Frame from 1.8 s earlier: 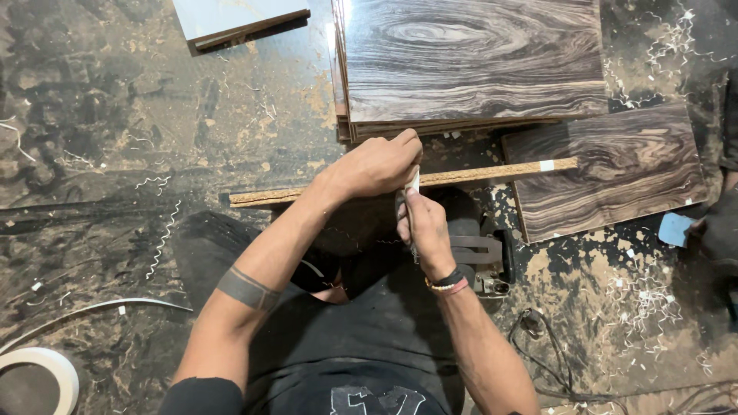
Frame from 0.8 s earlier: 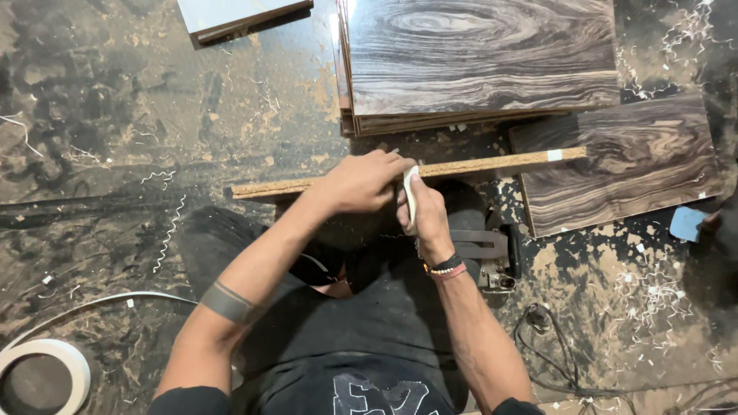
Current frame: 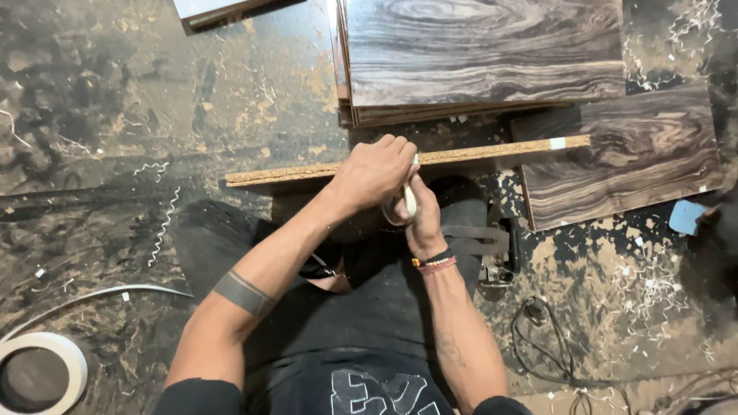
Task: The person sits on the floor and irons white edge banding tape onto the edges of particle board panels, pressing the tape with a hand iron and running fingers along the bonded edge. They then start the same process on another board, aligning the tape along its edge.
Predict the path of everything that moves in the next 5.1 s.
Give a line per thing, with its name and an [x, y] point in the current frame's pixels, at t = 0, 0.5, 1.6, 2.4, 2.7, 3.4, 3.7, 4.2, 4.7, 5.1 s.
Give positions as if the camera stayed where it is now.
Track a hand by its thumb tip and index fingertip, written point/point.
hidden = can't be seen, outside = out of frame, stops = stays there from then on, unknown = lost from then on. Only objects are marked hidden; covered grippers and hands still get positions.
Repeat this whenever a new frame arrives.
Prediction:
particle board panel: [427, 161] [419, 157] [367, 175] [391, 178] [385, 177] [388, 173] [391, 175] [399, 177] [386, 171] [288, 180]
masking tape roll: [401, 203] [345, 238] [288, 213] [289, 222] [288, 217] [285, 221] [301, 242] [425, 299] stops
white edge banding strip: [125, 288] [125, 288] [125, 288] [125, 288] [125, 288] [125, 288] [125, 288] [125, 288] [125, 295] [321, 231]
left hand: [416, 167]/[402, 161] [418, 163]/[405, 145] [276, 198]/[270, 192] [279, 177]/[286, 165] [268, 196]/[282, 173] [289, 189]/[276, 177] [293, 192]/[275, 176] [274, 201]/[263, 172] [310, 260]/[306, 257] [319, 234]/[329, 217]
right hand: [417, 173]/[398, 186] [355, 216]/[339, 222] [282, 217]/[274, 217] [283, 187]/[275, 208] [287, 193]/[276, 214] [296, 185]/[277, 204] [285, 225]/[290, 240] [421, 333]/[419, 293] [416, 169]/[422, 154] [336, 195]/[329, 166]

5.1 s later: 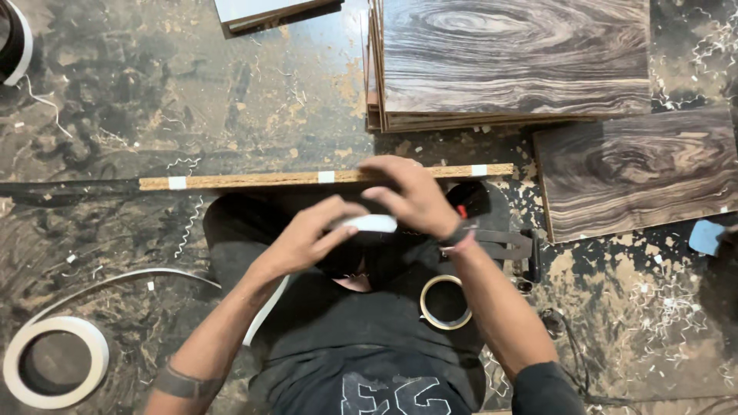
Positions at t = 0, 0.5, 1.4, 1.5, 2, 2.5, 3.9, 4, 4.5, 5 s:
particle board panel: [326, 179] [326, 179] [365, 179] [374, 178] [359, 178] [361, 179] [348, 180] [346, 181] [348, 180] [379, 183]
white edge banding strip: [371, 224] [401, 195] [356, 168] [364, 166] [361, 169] [372, 174] [340, 170] [338, 170] [344, 170] [297, 175]
metal hand iron with black handle: [525, 261] [525, 261] [525, 261] [525, 261] [525, 261] [529, 262] [501, 157] [499, 157] [576, 158] [436, 164]
left hand: [352, 232]/[362, 216] [403, 205]/[414, 180] [207, 177]/[207, 168] [220, 176]/[219, 164] [495, 175]/[506, 161] [503, 175]/[512, 164] [439, 170]/[433, 164] [436, 169]/[428, 163] [439, 172]/[429, 163] [386, 177]/[375, 166]
right hand: [371, 195]/[366, 167] [429, 196]/[427, 175] [523, 160]/[522, 151] [533, 158]/[528, 150] [525, 167]/[523, 150] [518, 227]/[523, 229] [504, 114]/[521, 120] [499, 118]/[518, 121] [597, 113]/[616, 123] [440, 126]/[451, 118]

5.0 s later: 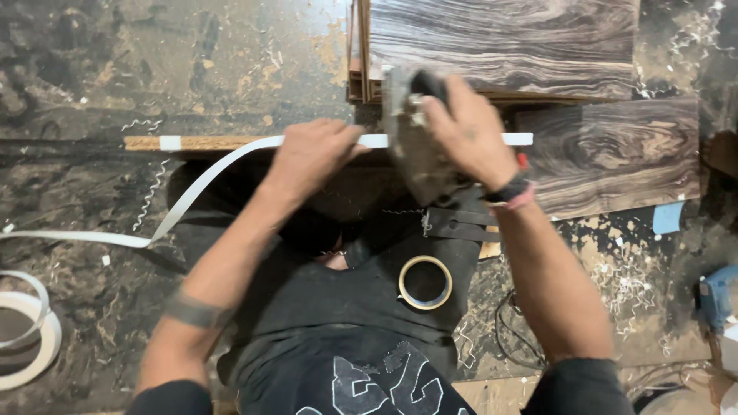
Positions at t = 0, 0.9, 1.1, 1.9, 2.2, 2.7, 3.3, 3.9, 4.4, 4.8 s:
particle board panel: [357, 156] [357, 156] [336, 158] [347, 158] [369, 155] [358, 160] [381, 155] [330, 161] [402, 163] [372, 158]
white edge banding strip: [268, 142] [357, 140] [338, 140] [338, 145] [369, 141] [351, 146] [228, 148] [323, 151] [245, 152] [362, 145]
metal hand iron with black handle: [422, 136] [476, 132] [385, 138] [406, 139] [554, 136] [469, 133] [248, 148] [500, 145] [283, 151] [179, 157]
left hand: [365, 150]/[354, 137] [348, 151]/[334, 140] [329, 151]/[314, 140] [278, 157]/[267, 145] [281, 156]/[276, 139] [285, 160]/[279, 142] [226, 152]/[216, 144] [223, 161]/[219, 144] [222, 157]/[221, 141] [203, 139]/[205, 138]
right hand: [426, 96]/[437, 89] [501, 96]/[503, 97] [398, 94]/[408, 81] [418, 105]/[425, 96] [582, 99]/[581, 103] [489, 94]/[494, 95] [251, 100]/[273, 92] [537, 100]/[532, 103] [301, 104]/[313, 99] [195, 98]/[225, 91]

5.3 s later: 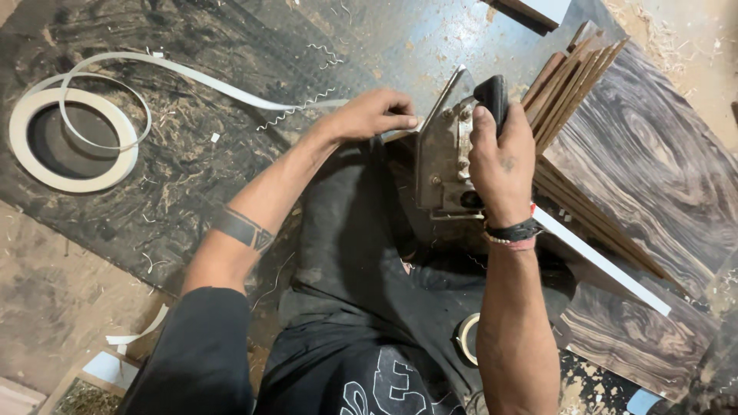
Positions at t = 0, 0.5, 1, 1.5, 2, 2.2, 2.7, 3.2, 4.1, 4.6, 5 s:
particle board panel: [542, 228] [536, 224] [536, 224] [544, 230] [507, 208] [544, 234] [514, 209] [562, 237] [558, 238] [569, 242] [518, 218]
white edge banding strip: [544, 220] [537, 215] [540, 215] [549, 222] [515, 192] [555, 222] [522, 194] [571, 230] [569, 237] [581, 242] [529, 216]
metal hand iron with black handle: [452, 148] [451, 146] [452, 150] [460, 155] [562, 221] [624, 267] [557, 210] [451, 137] [677, 354] [538, 342] [535, 341]
left hand: [417, 125]/[409, 123] [399, 112]/[407, 96] [363, 120]/[373, 91] [399, 138]/[417, 111] [410, 131]/[416, 116] [403, 132]/[409, 117] [405, 122]/[417, 103] [387, 102]/[400, 81] [389, 122]/[395, 113] [393, 123]/[399, 117] [399, 111]/[403, 123]
right hand: [481, 109]/[486, 120] [474, 108]/[481, 114] [466, 107]/[475, 108] [467, 111]/[478, 108] [572, 190]/[571, 193] [642, 245]/[635, 246] [566, 177]/[566, 179] [444, 93]/[459, 96] [689, 339]/[681, 345] [554, 312]/[556, 306] [634, 254]/[603, 260]

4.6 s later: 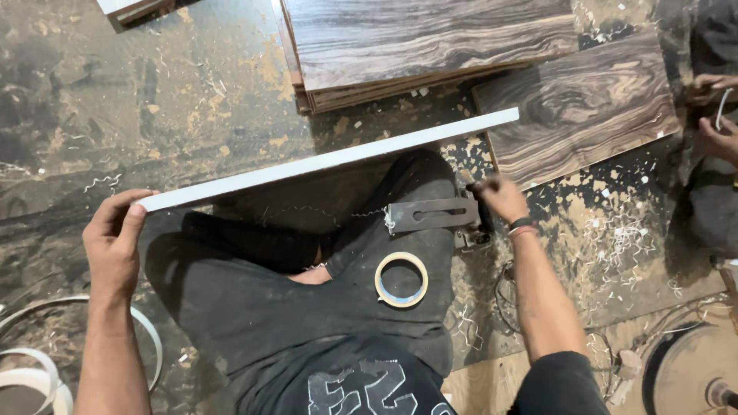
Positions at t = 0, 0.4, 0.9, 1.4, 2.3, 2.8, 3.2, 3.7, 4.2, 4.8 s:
particle board panel: [329, 165] [316, 165] [307, 163] [335, 163] [326, 160] [333, 159] [351, 161] [353, 162] stops
white edge banding strip: [329, 159] [315, 159] [302, 160] [330, 155] [336, 154] [338, 157] [350, 156] [353, 159] stops
left hand: [141, 205]/[146, 193] [133, 193]/[167, 187] [132, 192]/[164, 176] [192, 135]/[183, 144] [230, 162]/[215, 142] [210, 172]/[212, 165] [206, 170]/[214, 165] [208, 171]/[212, 166] [212, 173]/[212, 167] [213, 175]/[214, 169]
right hand: [476, 177]/[478, 168] [468, 77]/[459, 104] [144, 186]/[139, 133] [465, 73]/[465, 85] [354, 101]/[345, 97] [410, 106]/[407, 95] [513, 47]/[468, 66] [523, 114]/[518, 115] [520, 114]/[527, 116] [529, 100]/[535, 116]

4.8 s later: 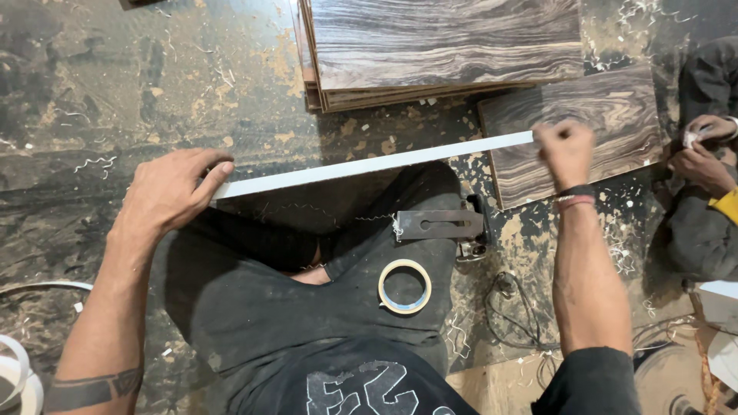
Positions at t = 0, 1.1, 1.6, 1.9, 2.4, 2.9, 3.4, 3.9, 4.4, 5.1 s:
particle board panel: [369, 168] [350, 169] [348, 174] [348, 173] [348, 174] [352, 172] [354, 171] [354, 170] [353, 170] [397, 165]
white edge banding strip: [369, 165] [350, 164] [348, 168] [348, 167] [348, 168] [352, 167] [354, 167] [354, 166] [353, 168] [406, 164]
flat slotted metal blade: [439, 225] [439, 225] [441, 226] [423, 236] [376, 249] [357, 251] [345, 228] [334, 167] [321, 96] [432, 139]
left hand: [227, 166]/[225, 160] [216, 156]/[207, 140] [410, 239]/[393, 231] [396, 237]/[396, 229] [387, 259]/[367, 230] [351, 255]/[364, 238] [341, 226]/[347, 207] [298, 183]/[323, 153] [293, 104]/[314, 81] [415, 152]/[424, 145]
right hand: [539, 120]/[543, 136] [419, 121]/[427, 85] [527, 96]/[501, 99] [525, 98]/[495, 103] [527, 100]/[497, 106] [536, 102]/[499, 108] [535, 103]/[500, 107] [541, 116]/[494, 114] [540, 115]/[490, 113] [535, 119]/[490, 121]

